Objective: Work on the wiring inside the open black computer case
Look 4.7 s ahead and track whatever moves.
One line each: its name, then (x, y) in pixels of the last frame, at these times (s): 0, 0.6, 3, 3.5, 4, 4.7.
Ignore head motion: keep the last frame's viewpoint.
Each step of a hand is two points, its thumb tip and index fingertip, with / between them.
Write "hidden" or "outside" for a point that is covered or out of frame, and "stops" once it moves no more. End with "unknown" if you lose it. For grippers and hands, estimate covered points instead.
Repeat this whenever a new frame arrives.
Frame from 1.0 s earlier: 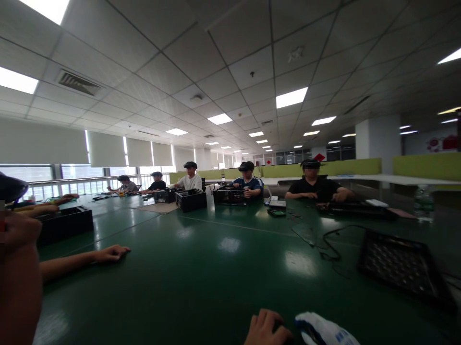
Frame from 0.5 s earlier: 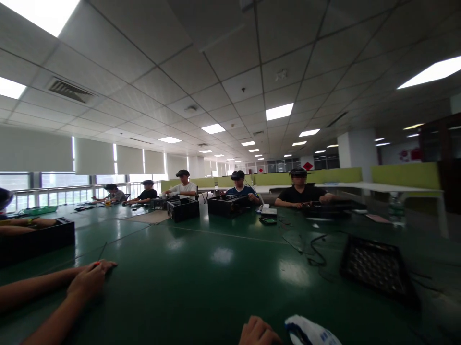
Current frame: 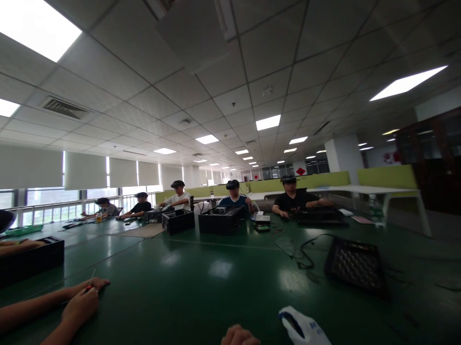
open black computer case with grey power supply: (222, 219) (221, 243) (210, 313) outside (136, 317) (103, 293)
left hand: (158, 291)/(164, 277) (216, 253)/(214, 238) outside/(196, 332) outside unknown
right hand: (288, 332)/(281, 314) (294, 315)/(290, 305) outside unknown

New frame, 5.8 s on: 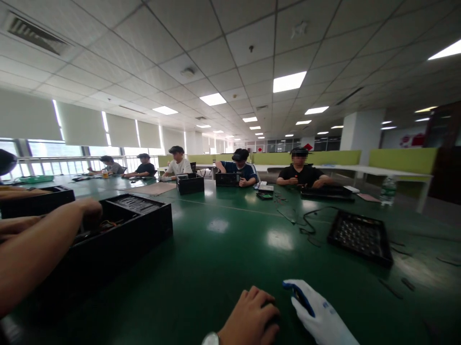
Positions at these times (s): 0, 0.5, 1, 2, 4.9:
left hand: (279, 330)/(283, 317) (271, 313)/(278, 316) (270, 316)/(280, 317) (242, 233)/(244, 220) unknown
right hand: (296, 297)/(286, 280) outside outside unknown

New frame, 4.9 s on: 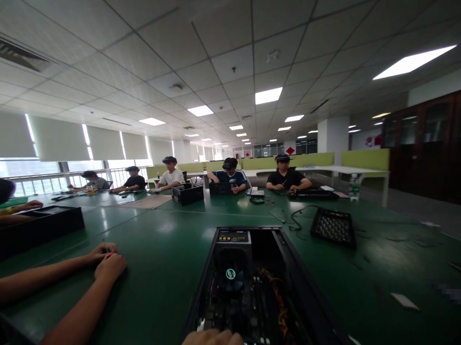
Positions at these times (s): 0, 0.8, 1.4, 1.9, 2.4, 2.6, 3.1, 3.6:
open black computer case with teal fan: (222, 188) (222, 188) (222, 188) (222, 188) (222, 188) (229, 216) (240, 225) (257, 273)

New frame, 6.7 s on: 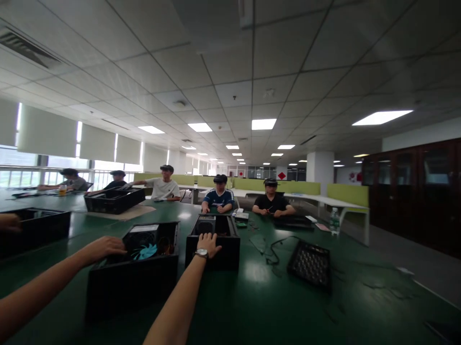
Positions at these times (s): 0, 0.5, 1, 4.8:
open black computer case with red-hub fan: (214, 240) (229, 316) outside (46, 278)
left hand: (224, 245)/(222, 235) outside/(229, 335) outside unknown

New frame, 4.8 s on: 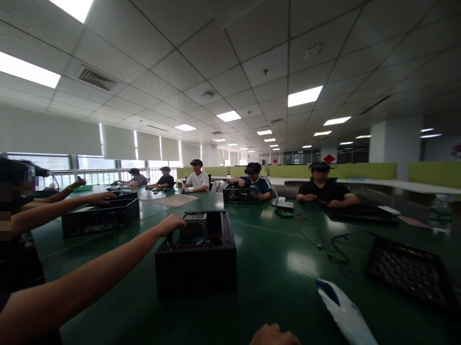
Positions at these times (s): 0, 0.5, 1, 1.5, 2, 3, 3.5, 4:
open black computer case with grey power supply: (240, 193) (240, 193) (240, 193) (240, 193) (240, 193) (240, 193) (242, 233) (256, 326)
right hand: (326, 290)/(327, 283) (325, 287)/(326, 282) (325, 288)/(327, 284) (324, 288)/(325, 283) (324, 287)/(325, 283) (333, 291)/(330, 284) (340, 289)/(336, 280) (343, 319)/(315, 278)

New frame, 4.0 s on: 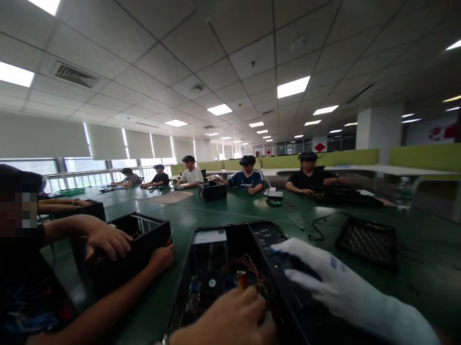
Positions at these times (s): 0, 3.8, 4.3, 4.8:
open black computer case with grey power supply: (234, 283) (145, 242) stops
open black computer case with black power supply: (212, 191) (212, 191) (240, 221) (253, 322)
left hand: (275, 342)/(274, 332) (243, 278)/(251, 265) (248, 227)/(243, 221) outside/(259, 301)
right hand: (291, 270)/(279, 248) (325, 303)/(313, 284) unknown

